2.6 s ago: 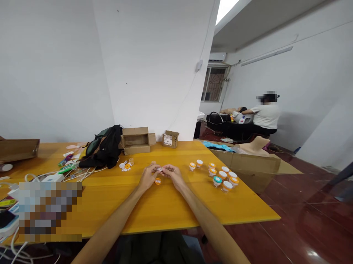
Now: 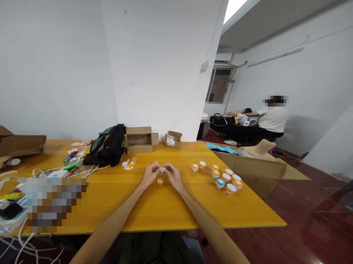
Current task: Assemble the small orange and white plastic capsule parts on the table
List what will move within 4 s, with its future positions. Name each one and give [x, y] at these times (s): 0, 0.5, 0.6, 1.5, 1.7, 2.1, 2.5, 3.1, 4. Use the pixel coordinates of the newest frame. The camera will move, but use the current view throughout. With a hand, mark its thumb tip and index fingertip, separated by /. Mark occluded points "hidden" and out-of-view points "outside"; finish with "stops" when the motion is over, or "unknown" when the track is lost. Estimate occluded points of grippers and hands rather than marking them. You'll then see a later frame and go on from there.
small white plastic insert: [162, 170] [162, 170] [162, 168] [153, 163] [153, 163] [155, 164] [158, 167] stops
left hand: [164, 169]/[162, 172] [164, 168]/[162, 171] [165, 169]/[163, 170] [152, 163]/[150, 162] [152, 163]/[150, 162] [155, 164]/[154, 163] [158, 167]/[158, 164] stops
right hand: [162, 169]/[162, 169] [163, 168]/[161, 171] [163, 168]/[162, 170] [154, 171]/[149, 172] [154, 171]/[150, 173] [162, 167]/[160, 170] [158, 168]/[156, 171] [159, 168]/[157, 170] [159, 168]/[160, 169]

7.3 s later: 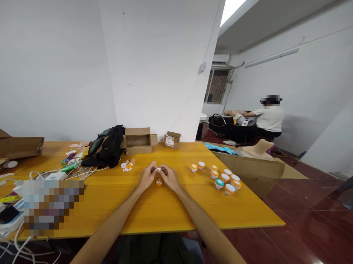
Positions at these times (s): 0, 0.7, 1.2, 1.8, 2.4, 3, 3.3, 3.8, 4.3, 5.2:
left hand: [158, 170]/[158, 171] [160, 170]/[159, 171] [159, 171]/[159, 171] [158, 171]/[160, 171] [159, 171]/[160, 171] [159, 170]/[159, 171] [161, 169]/[159, 171] [160, 170]/[158, 172] [159, 169]/[159, 169] [161, 188]/[160, 183]

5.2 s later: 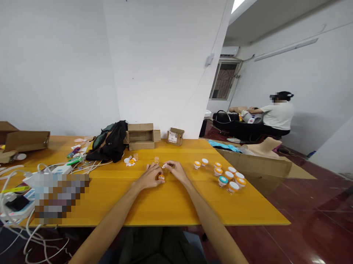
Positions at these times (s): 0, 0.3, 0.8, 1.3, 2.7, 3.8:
left hand: [164, 183]/[163, 178] [162, 178]/[162, 176] [161, 176]/[162, 173] [160, 174]/[162, 176] [161, 176]/[164, 173] [160, 177]/[162, 173]

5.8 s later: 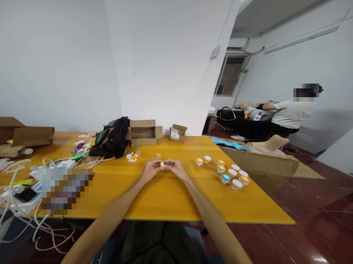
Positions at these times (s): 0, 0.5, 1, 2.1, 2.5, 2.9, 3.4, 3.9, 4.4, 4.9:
small white plastic insert: [164, 164] [165, 164] [166, 165] [163, 166] [163, 166] [163, 166] [161, 157] [159, 159] [158, 163] [157, 160]
right hand: [162, 167]/[161, 165] [161, 165]/[161, 166] [166, 166]/[163, 165] [163, 166]/[157, 165] [163, 167]/[157, 167] [162, 166]/[158, 167] [163, 160]/[162, 163] [162, 162]/[163, 161] [163, 161]/[162, 166] [164, 158]/[162, 163]

